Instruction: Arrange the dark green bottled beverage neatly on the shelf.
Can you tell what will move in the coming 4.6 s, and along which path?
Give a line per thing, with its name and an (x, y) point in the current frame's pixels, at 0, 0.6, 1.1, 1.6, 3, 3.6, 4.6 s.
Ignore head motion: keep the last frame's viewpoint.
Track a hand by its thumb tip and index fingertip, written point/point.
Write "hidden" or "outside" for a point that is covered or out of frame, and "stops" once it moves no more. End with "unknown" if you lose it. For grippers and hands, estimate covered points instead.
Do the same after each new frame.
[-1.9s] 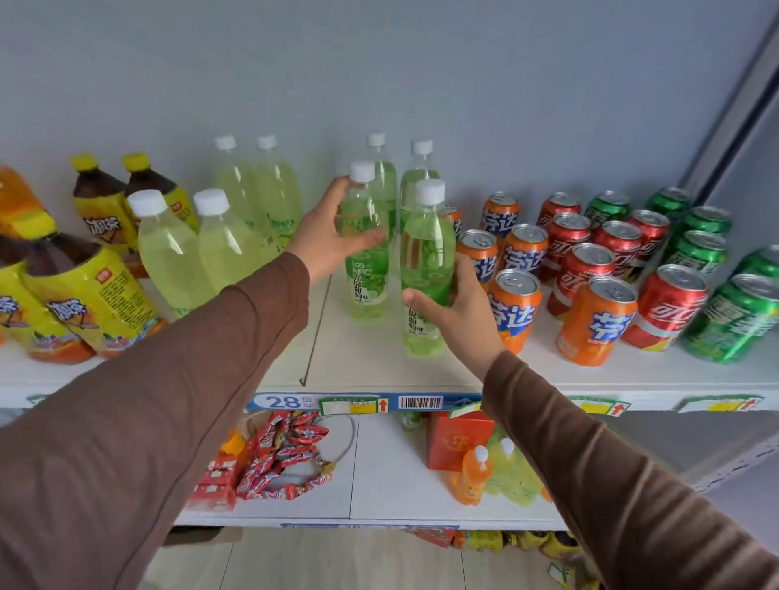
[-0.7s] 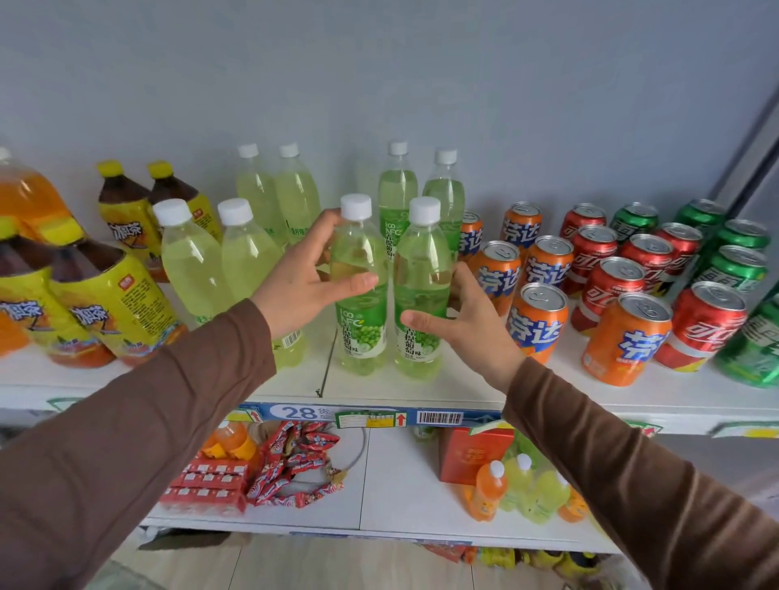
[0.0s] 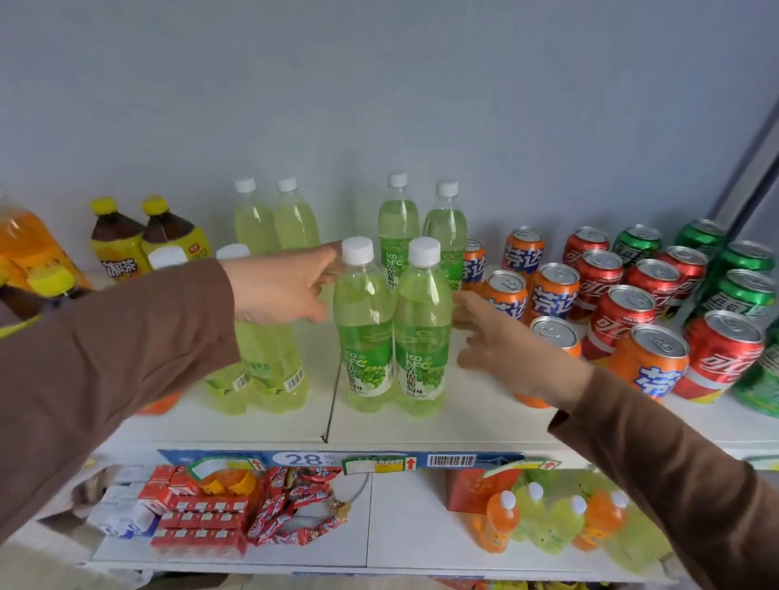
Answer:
green-label grape soda bottle: (397, 228) (397, 228) (397, 235) (387, 213) (372, 233) (375, 225) (375, 225)
green-label grape soda bottle: (446, 234) (446, 234) (440, 234) (445, 218) (414, 238) (410, 245) (410, 245)
left hand: (324, 321)/(356, 257) (375, 234)/(376, 191) (406, 242)/(404, 204) (400, 185)/(401, 176) (380, 232)/(383, 213) (369, 234)/(355, 207) (581, 339)/(555, 280)
right hand: (454, 363)/(436, 299) (455, 265)/(476, 227) (427, 264)/(450, 232) (435, 220)/(445, 207) (402, 249)/(417, 225) (414, 246)/(433, 210) (666, 357)/(644, 301)

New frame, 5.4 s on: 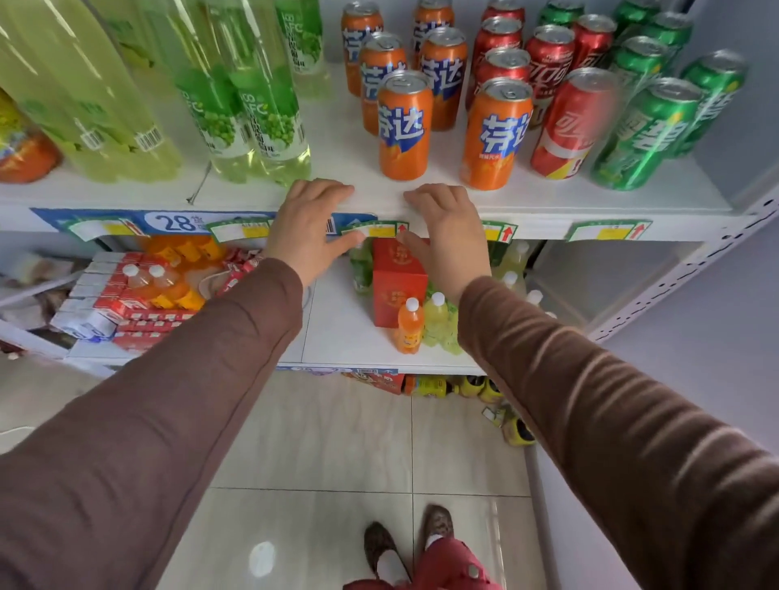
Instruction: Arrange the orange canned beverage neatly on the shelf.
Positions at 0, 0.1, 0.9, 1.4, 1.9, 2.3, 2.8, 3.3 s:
orange Fanta can: (404, 125) (404, 125) (404, 125) (404, 125) (404, 127) (394, 128) (363, 135) (352, 141)
orange Fanta can: (497, 134) (497, 134) (497, 134) (497, 134) (495, 136) (461, 110) (431, 132) (414, 142)
left hand: (360, 237)/(346, 196) (362, 231)/(347, 196) (358, 224)/(346, 195) (391, 153)/(368, 103) (429, 119)/(411, 82) (419, 68)/(402, 81) (393, 106)/(367, 79) (376, 130)/(356, 84)
right hand: (405, 236)/(414, 201) (405, 230)/(414, 201) (411, 221)/(411, 200) (490, 160)/(532, 132) (465, 175)/(493, 132) (445, 123)/(454, 112) (403, 158)/(436, 118) (387, 170)/(419, 125)

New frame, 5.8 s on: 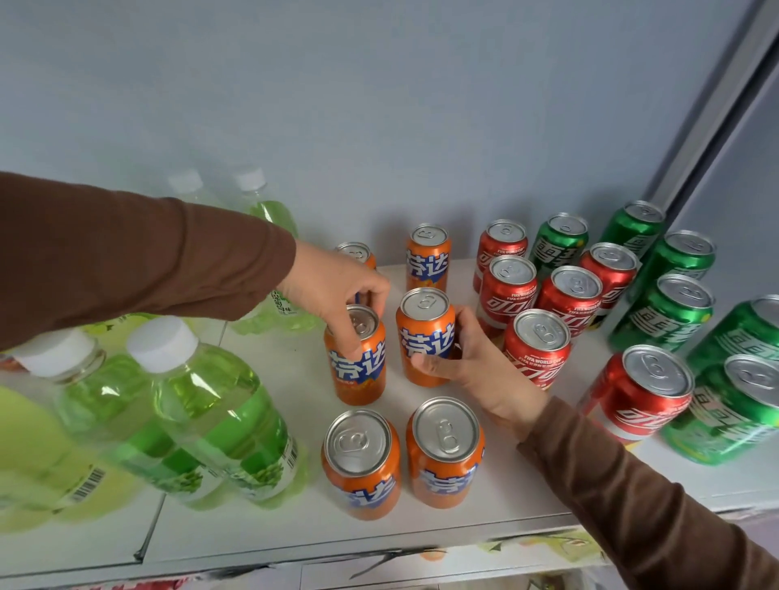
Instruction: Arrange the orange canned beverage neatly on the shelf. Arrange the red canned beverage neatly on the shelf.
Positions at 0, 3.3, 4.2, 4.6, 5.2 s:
orange Fanta can: (426, 337) (434, 355) stops
orange Fanta can: (355, 259) (360, 277) (362, 266) stops
orange Fanta can: (427, 258) (405, 275) (419, 266) stops
left hand: (352, 350)/(366, 320) (342, 280)/(366, 248) (464, 287)/(476, 230) (634, 453)/(626, 370) (515, 563)/(499, 495)
right hand: (418, 367)/(431, 323) (391, 286)/(402, 248) (550, 302)/(540, 254) (712, 429)/(691, 369) (589, 558)/(578, 489)

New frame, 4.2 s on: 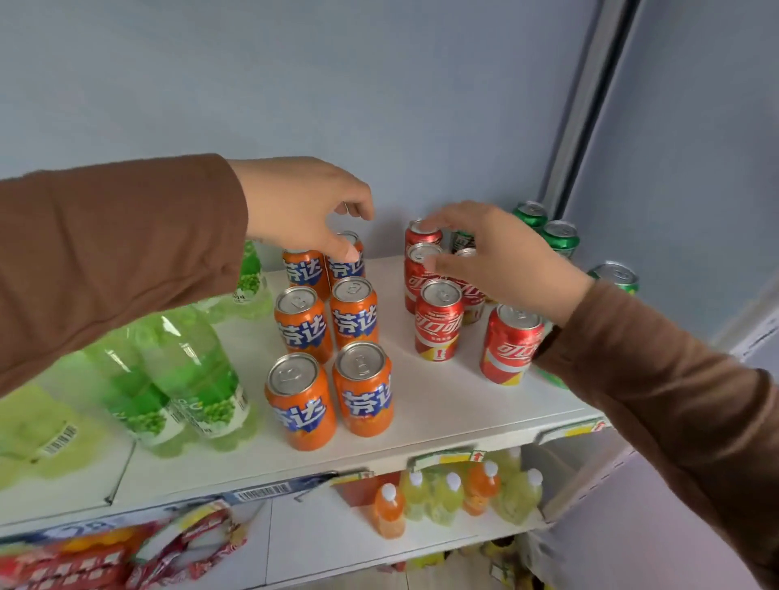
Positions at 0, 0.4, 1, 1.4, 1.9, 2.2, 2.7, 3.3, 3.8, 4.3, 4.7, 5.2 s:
red Coca-Cola can: (438, 320) (438, 320) (438, 320) (438, 320) (438, 320) (438, 320) (442, 322) (432, 340) (432, 371) stops
red Coca-Cola can: (511, 344) (511, 344) (511, 344) (511, 344) (511, 344) (511, 344) (511, 333) (493, 329) (483, 359) stops
red Coca-Cola can: (469, 298) (469, 298) (469, 298) (469, 298) (469, 298) (469, 298) (469, 298) (469, 298) (469, 298) (469, 298) (469, 298) (468, 281)
left hand: (362, 249)/(374, 212) (473, 347)/(471, 297) (427, 473)/(416, 424) (422, 466)/(412, 429) (420, 469)/(416, 429) (472, 432)/(465, 382) (455, 319)/(449, 271) (454, 309)/(435, 307) (455, 367)/(440, 329) (445, 356)/(443, 316) (438, 266)/(439, 231) (438, 281)/(436, 256)
right hand: (427, 259)/(421, 227) (535, 337)/(523, 299) (487, 466)/(478, 416) (485, 448)/(476, 414) (493, 446)/(478, 413) (535, 414)/(550, 357) (496, 361)/(524, 309) (484, 336)/(489, 309) (469, 392)/(489, 346) (490, 355)/(488, 318) (482, 291)/(496, 270) (452, 308)/(478, 277)

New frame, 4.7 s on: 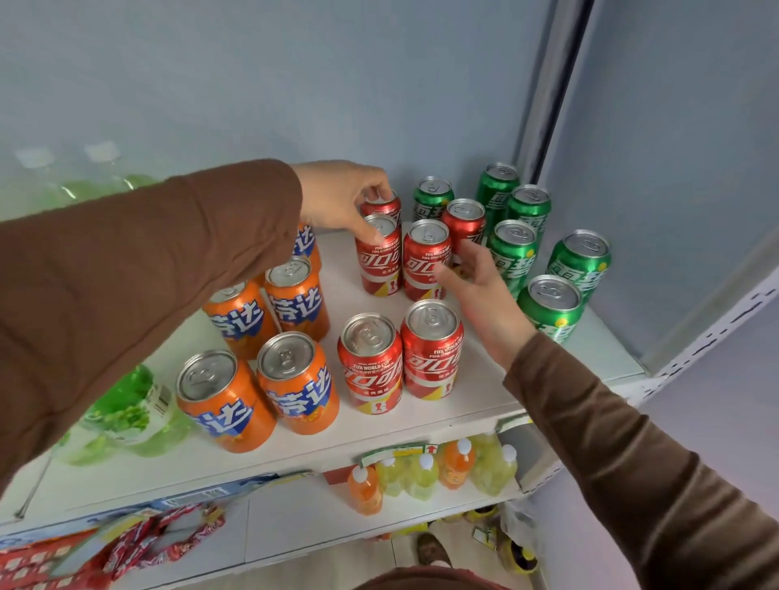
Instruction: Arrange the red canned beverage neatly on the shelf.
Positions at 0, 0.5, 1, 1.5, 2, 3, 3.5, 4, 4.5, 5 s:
red Coca-Cola can: (379, 257) (381, 254) (367, 264) (363, 272) stops
red Coca-Cola can: (426, 259) (425, 257) (418, 249) (412, 270) stops
red Coca-Cola can: (381, 207) (381, 207) (381, 207) (381, 207) (381, 207) (384, 216) (374, 193) (359, 166) (343, 210) (350, 222)
red Coca-Cola can: (463, 225) (463, 225) (463, 225) (463, 225) (463, 225) (460, 235) (449, 196) (427, 173) (391, 209) (390, 221)
left hand: (384, 242)/(388, 201) (389, 259)/(390, 229) (381, 224)/(379, 236) (372, 269)/(374, 245) (369, 277)/(380, 243) (392, 221)/(386, 203) (383, 173)/(375, 176) (375, 132)/(367, 151) (354, 204)/(343, 193) (357, 228)/(351, 209)
right hand: (436, 268)/(456, 243) (409, 287)/(440, 251) (412, 248)/(423, 246) (403, 296)/(416, 260) (400, 278)/(418, 243) (457, 244)/(454, 216) (438, 191)/(440, 180) (412, 144)/(414, 153) (372, 209)/(378, 197) (370, 229)/(377, 217)

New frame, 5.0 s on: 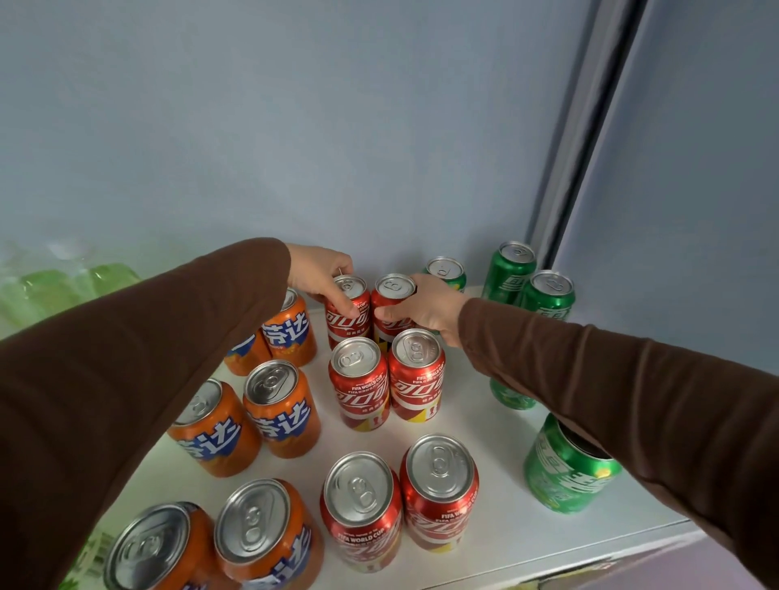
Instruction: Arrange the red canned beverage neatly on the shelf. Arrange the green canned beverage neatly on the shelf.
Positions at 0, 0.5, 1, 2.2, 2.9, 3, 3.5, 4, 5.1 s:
green Sprite can: (571, 465) (571, 465) (571, 465) (571, 465) (571, 465) (571, 465) (571, 465) (575, 459) (543, 474)
green Sprite can: (605, 383) (605, 383) (605, 383) (605, 383) (605, 383) (605, 383) (605, 383) (605, 381) (611, 454)
left hand: (356, 315)/(351, 290) (357, 320)/(355, 288) (361, 283)/(359, 245) (542, 584)/(511, 515) (539, 581)/(513, 513) (557, 584)/(525, 511) (644, 489)/(576, 378) (618, 487)/(590, 420) (617, 483)/(535, 418)
right hand: (371, 320)/(379, 301) (363, 314)/(390, 291) (420, 314)/(427, 274) (604, 565)/(593, 506) (614, 563)/(599, 510) (634, 558)/(617, 500) (624, 424)/(652, 370) (587, 404)/(611, 351) (601, 488)/(602, 413)

